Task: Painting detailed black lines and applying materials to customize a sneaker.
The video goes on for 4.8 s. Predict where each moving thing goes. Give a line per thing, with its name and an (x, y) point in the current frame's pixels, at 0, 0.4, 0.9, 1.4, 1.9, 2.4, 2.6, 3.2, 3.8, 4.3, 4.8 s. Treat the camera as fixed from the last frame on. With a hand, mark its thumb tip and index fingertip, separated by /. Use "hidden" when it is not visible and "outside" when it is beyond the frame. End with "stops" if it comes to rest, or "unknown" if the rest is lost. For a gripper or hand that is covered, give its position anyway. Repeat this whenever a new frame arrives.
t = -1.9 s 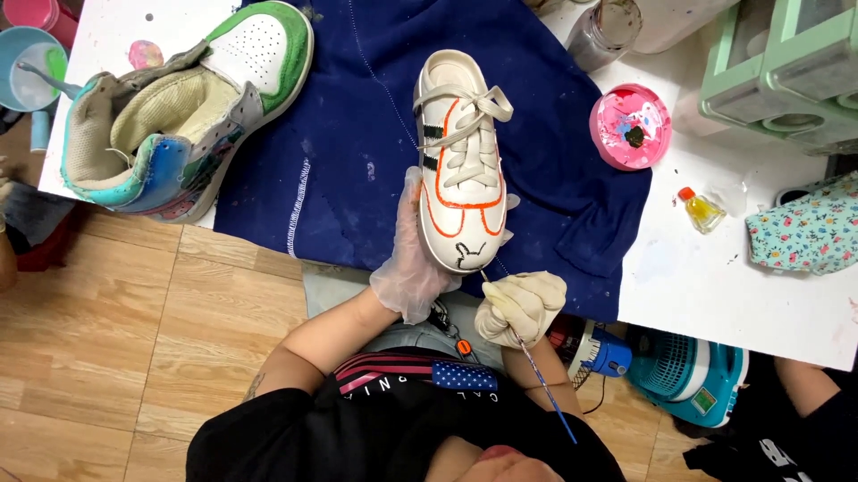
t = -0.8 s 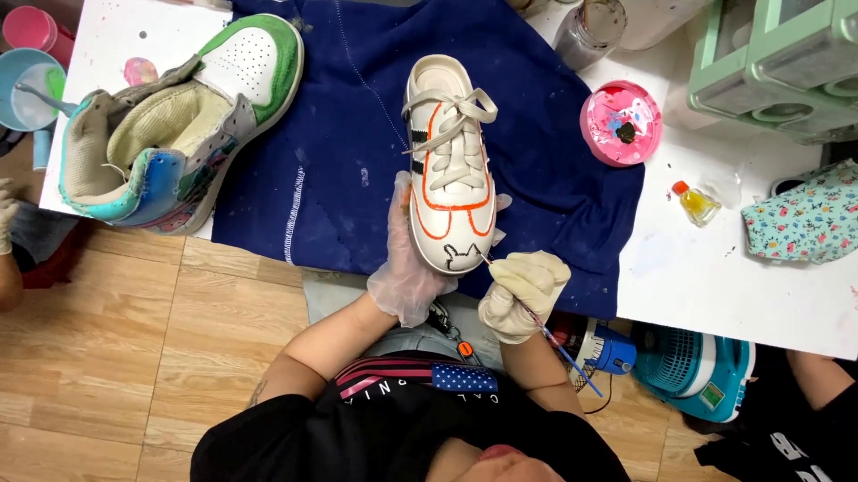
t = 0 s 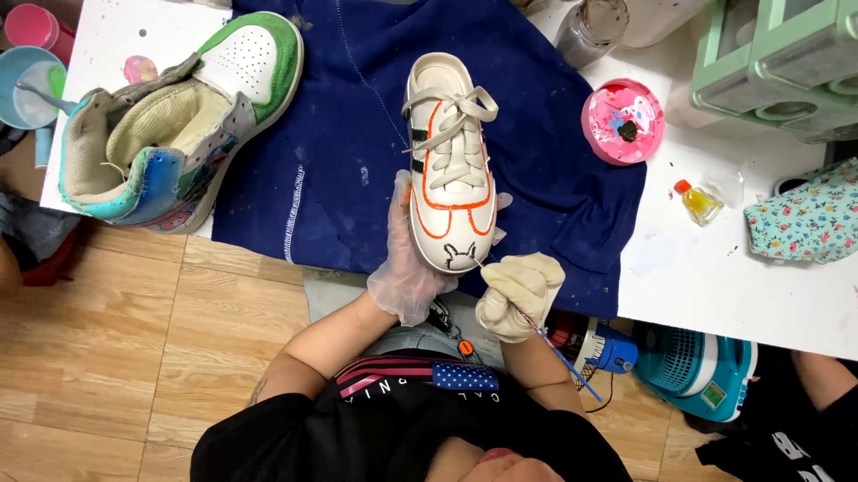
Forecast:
white sneaker with orange lines: (450, 163) (458, 162) (470, 165) (475, 166) (475, 165) (464, 165) (459, 166) (454, 164) stops
thin blue paintbrush: (540, 332) (615, 244) (702, 143) (718, 135) (710, 129) (616, 276) (570, 348) (535, 341) (527, 344) (525, 343) (532, 347)
left hand: (404, 167)/(474, 162) (403, 157)/(489, 157) (416, 164)/(492, 164) (418, 166)/(494, 165) (418, 162)/(497, 165) (411, 152)/(493, 155) (407, 152)/(488, 153) (406, 156)/(486, 159) (404, 161)/(479, 161) stops
right hand: (488, 286)/(484, 280) (666, 262)/(658, 271) (663, 117)/(669, 128) (668, 115)/(671, 128) (660, 112)/(660, 126) (659, 183)/(635, 205) (528, 300)/(527, 279) (491, 297)/(488, 271) (488, 299)/(488, 281) (486, 297)/(484, 278) (485, 308)/(483, 286)

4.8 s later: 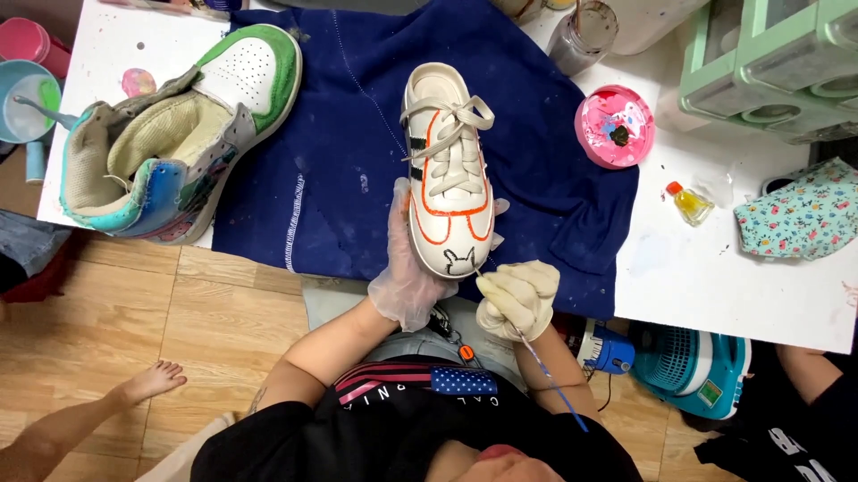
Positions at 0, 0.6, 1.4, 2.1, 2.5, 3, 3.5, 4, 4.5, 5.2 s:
white sneaker with orange lines: (449, 171) (450, 174) (468, 170) (482, 172) (464, 182) stops
thin blue paintbrush: (532, 351) (536, 346) (622, 241) (690, 159) (660, 189) (648, 169) stops
dark blue paint bottle: outside outside outside outside outside outside outside outside (585, 137) (576, 169)
green nozzle cap: outside outside outside outside outside outside outside outside (615, 99) (609, 129)
left hand: (402, 172)/(473, 169) (403, 173)/(471, 168) (406, 166)/(484, 164) (415, 163)/(489, 161) (422, 179)/(411, 159) (315, 138)/(300, 85) outside outside (626, 129)/(637, 115) (634, 183)/(613, 159)
right hand: (485, 314)/(482, 292) (492, 309)/(492, 286) (671, 217)/(651, 221) (649, 135)/(651, 135) (650, 131)/(633, 129) (684, 135)/(667, 116) (716, 149)/(712, 124) (646, 144)/(676, 109) (561, 153)/(577, 103) (563, 184)/(561, 124)

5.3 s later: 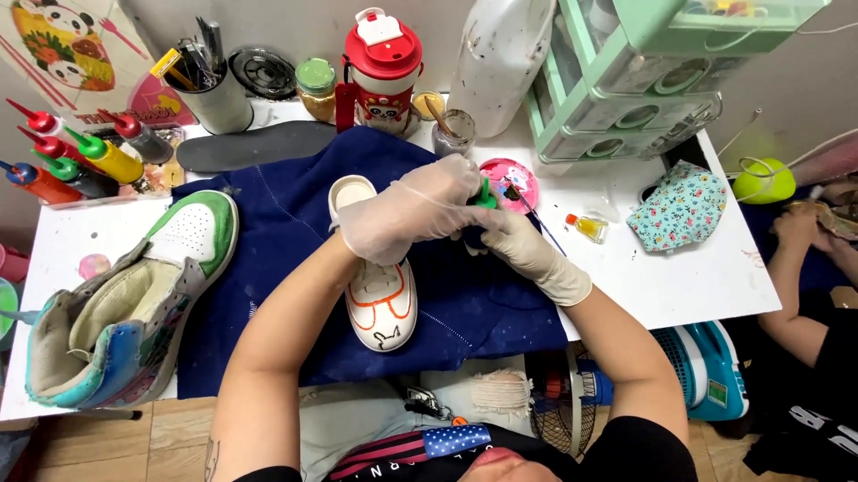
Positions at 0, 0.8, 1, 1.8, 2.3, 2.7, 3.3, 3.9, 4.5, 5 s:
dark blue paint bottle: (476, 238) hidden hidden hidden (496, 251) hidden hidden (490, 226) (496, 213) (502, 202)
green nozzle cap: (484, 198) (508, 220) (510, 254) (506, 218) (500, 238) (498, 241) (483, 237) (494, 209) (468, 204) (467, 171)
left hand: (503, 224)/(484, 209) (455, 216)/(448, 207) (531, 278)/(506, 258) (476, 231)/(466, 211) (503, 263)/(496, 234) (473, 255)/(470, 247) (488, 258)/(468, 232) (490, 242)/(479, 206) (491, 223)/(450, 220) (489, 188)/(478, 170)
right hand: (474, 239)/(456, 213) (477, 220)/(478, 200) (482, 230)/(484, 208) (452, 249)/(455, 214) (451, 273)/(452, 229) (443, 275)/(445, 237) (450, 258)/(457, 229) (454, 238)/(461, 217) (447, 247)/(452, 218) (479, 212)/(493, 183)

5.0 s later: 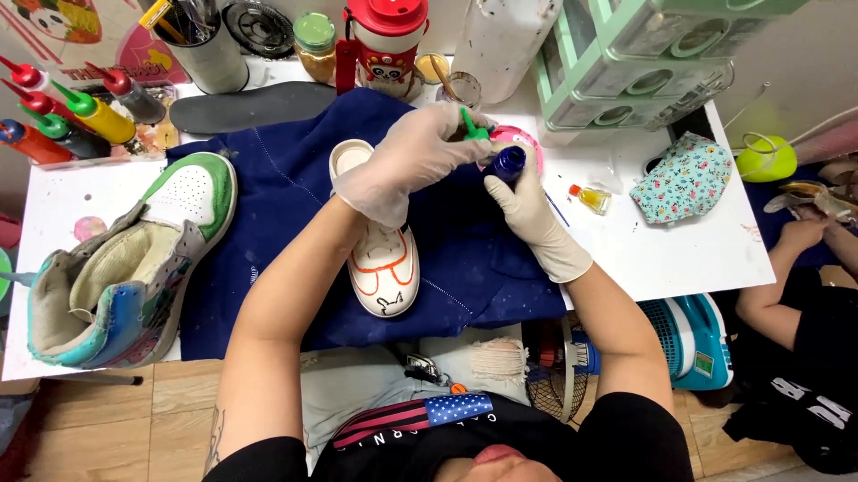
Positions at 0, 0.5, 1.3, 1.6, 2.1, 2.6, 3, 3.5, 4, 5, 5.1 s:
dark blue paint bottle: (507, 166) (542, 144) (543, 155) stops
green nozzle cap: (473, 131) (456, 110) stops
left hand: (497, 147)/(486, 130) (484, 117)/(476, 126) (471, 98)/(465, 119) (469, 107)/(475, 106) (467, 101)/(471, 111) stops
right hand: (484, 175)/(498, 146) (526, 157)/(537, 127) (542, 165)/(543, 141) stops

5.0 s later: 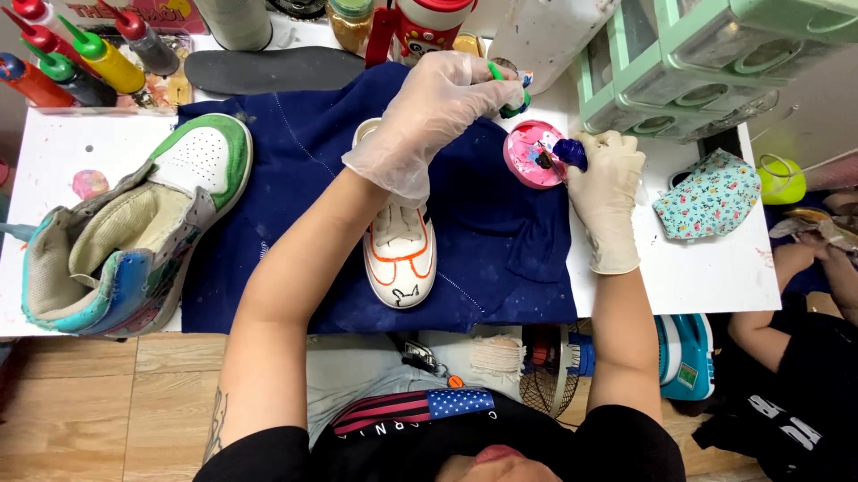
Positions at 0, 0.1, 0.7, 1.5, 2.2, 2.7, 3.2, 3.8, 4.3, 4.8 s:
dark blue paint bottle: (571, 154) (572, 153) (571, 155) (574, 152) (576, 150) (553, 131) (541, 111) (519, 137) (533, 216) (528, 291)
green nozzle cap: (509, 95) (510, 94) (509, 96) (507, 96) (507, 99) (526, 99) (526, 85) (511, 97) (557, 203) (576, 278)
left hand: (521, 89)/(520, 104) (520, 88)/(520, 103) (517, 91)/(517, 99) (515, 94)/(514, 96) (516, 95)/(513, 100) (551, 90)/(531, 86) (539, 75)/(521, 73) (532, 111)/(520, 100) (552, 226)/(573, 196) (564, 298)/(556, 288)
right hand: (569, 163)/(574, 137) (568, 163)/(574, 136) (560, 162)/(574, 137) (554, 162)/(573, 135) (555, 160)/(574, 131) (525, 146)/(543, 106) (507, 123)/(550, 77) (498, 142)/(529, 105) (497, 227)/(543, 171) (546, 300)/(507, 254)

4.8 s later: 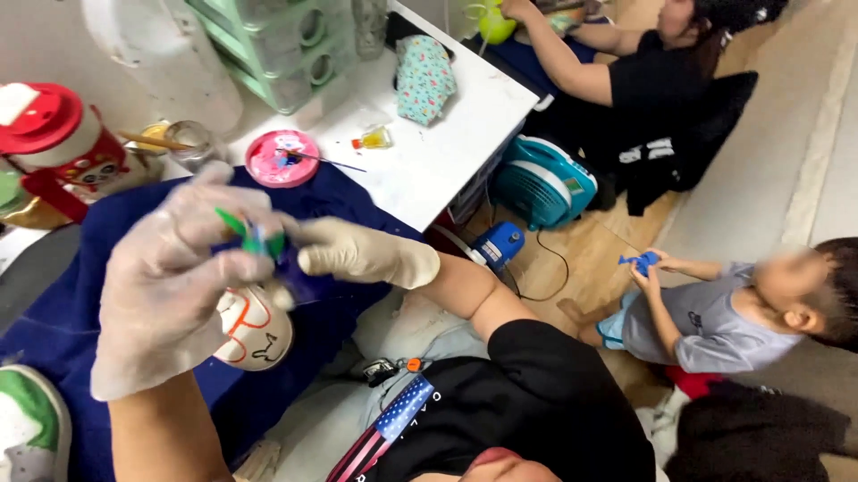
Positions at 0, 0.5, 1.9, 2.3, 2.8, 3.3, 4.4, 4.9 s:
dark blue paint bottle: (298, 268) (287, 262) (271, 244) (265, 224) (170, 257) (181, 261) outside outside
green nozzle cap: (257, 240) (252, 226) (246, 209) (124, 267) (137, 239) (148, 245) outside outside
left hand: (266, 258)/(251, 259) (277, 236)/(271, 229) (263, 223)/(256, 205) (174, 240)/(213, 219) outside/(114, 212) outside/(10, 172) outside outside
right hand: (301, 263)/(265, 259) (296, 260)/(275, 293) (256, 273)/(252, 276) (260, 258)/(253, 238) (178, 270)/(169, 261) (190, 268)/(176, 252) outside outside

